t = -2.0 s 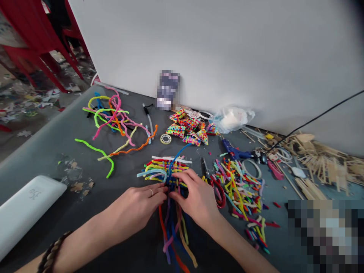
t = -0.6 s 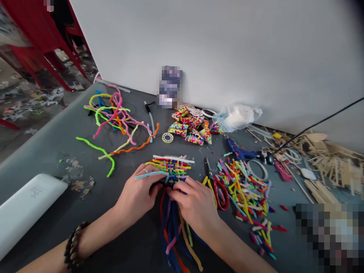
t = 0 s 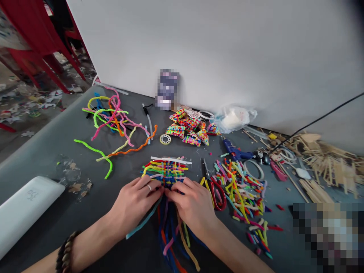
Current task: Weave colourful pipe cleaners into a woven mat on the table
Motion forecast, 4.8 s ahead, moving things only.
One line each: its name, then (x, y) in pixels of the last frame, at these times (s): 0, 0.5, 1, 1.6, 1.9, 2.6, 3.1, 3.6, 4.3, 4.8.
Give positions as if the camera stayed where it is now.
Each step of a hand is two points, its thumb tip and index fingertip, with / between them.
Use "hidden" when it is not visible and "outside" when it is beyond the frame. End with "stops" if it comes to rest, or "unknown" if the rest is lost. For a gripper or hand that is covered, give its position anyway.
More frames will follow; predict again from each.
left hand: (156, 190)/(163, 192) (154, 200)/(162, 196) (152, 200)/(163, 198) (159, 206)/(177, 195) (164, 206)/(179, 195) (167, 209)/(179, 196) (166, 208)/(179, 195) (168, 208)/(178, 196) (164, 207)/(176, 195) (165, 209)/(176, 195)
right hand: (170, 193)/(167, 195) (172, 197)/(165, 192) (174, 206)/(165, 198) (181, 222)/(168, 212) (180, 219)/(166, 215) (188, 220)/(180, 206) (186, 192)/(182, 192) (183, 182)/(185, 184) (182, 196)/(176, 195) (177, 215)/(185, 219)

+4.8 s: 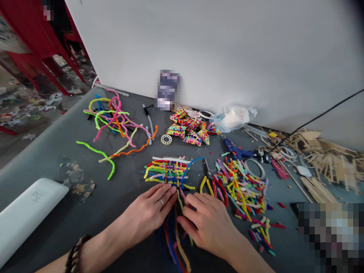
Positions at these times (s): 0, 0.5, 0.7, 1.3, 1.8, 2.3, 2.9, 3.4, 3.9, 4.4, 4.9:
right hand: (180, 215)/(188, 218) (190, 210)/(189, 213) (194, 204)/(187, 201) (188, 203)/(177, 198) (186, 198)/(179, 194) (185, 192)/(175, 189) (190, 204)/(184, 200) (190, 210)/(184, 196) (187, 208)/(178, 201) (181, 189)/(178, 193) (180, 177)/(180, 177)

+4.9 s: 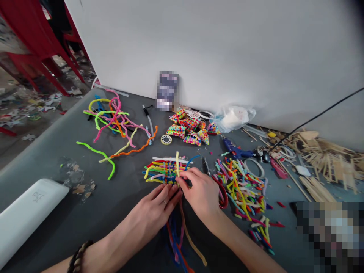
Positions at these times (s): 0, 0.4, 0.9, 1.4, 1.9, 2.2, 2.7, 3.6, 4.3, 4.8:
left hand: (168, 207)/(180, 192) (169, 208)/(180, 192) (166, 207)/(177, 191) (164, 206)/(174, 194) (151, 203)/(174, 194) (152, 202)/(174, 194) (163, 205)/(174, 193) (164, 204)/(174, 192) (157, 201)/(171, 193) (156, 197)/(171, 194)
right hand: (180, 177)/(179, 177) (181, 183)/(182, 183) (181, 181)/(182, 185) (176, 200)/(174, 200) (177, 216)/(173, 202) (178, 210)/(175, 199) (180, 188)/(178, 189) (180, 183)/(177, 182) (174, 197)/(169, 192) (179, 198)/(172, 199)

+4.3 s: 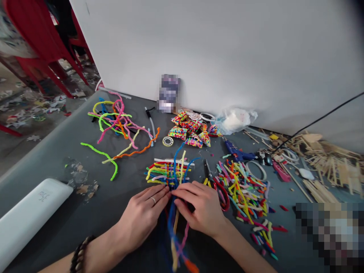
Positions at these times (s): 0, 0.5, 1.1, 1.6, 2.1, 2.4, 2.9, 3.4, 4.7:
right hand: (176, 199)/(171, 194) (181, 200)/(174, 201) (177, 187)/(176, 188) (175, 184)/(174, 183) (174, 184)/(175, 182) (174, 185)/(172, 185) (170, 204)/(172, 202) (173, 223)/(167, 217) (173, 174)/(175, 181)

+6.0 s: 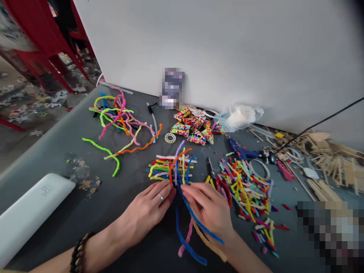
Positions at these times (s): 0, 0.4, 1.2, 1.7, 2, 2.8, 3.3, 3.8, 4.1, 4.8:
short yellow pipe cleaner: hidden hidden hidden hidden hidden (241, 188) (241, 189) (249, 183) (172, 193) (173, 190)
left hand: (165, 203)/(176, 193) (166, 212)/(183, 201) (160, 206)/(180, 202) (173, 214)/(183, 204) (176, 215)/(188, 201) (175, 217)/(188, 202) (180, 228)/(190, 204) (179, 225)/(190, 204) stops
right hand: (187, 193)/(179, 188) (197, 225)/(180, 214) (187, 229)/(176, 222) (187, 230)/(175, 223) (189, 238)/(179, 228) (216, 201)/(209, 194) (246, 198)/(246, 198) (250, 189)/(247, 185) (190, 191)/(180, 189) (194, 192)/(181, 190)

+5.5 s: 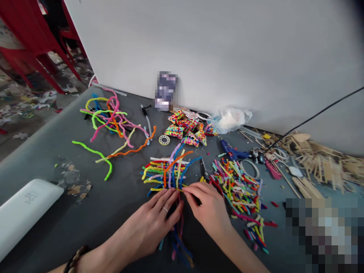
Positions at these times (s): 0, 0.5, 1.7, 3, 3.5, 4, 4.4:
right hand: (189, 190)/(183, 189) (189, 188)/(180, 181) (188, 193)/(181, 192) (190, 202)/(185, 204) (179, 174)/(179, 167) (180, 182)/(180, 184) (183, 189)/(180, 191)

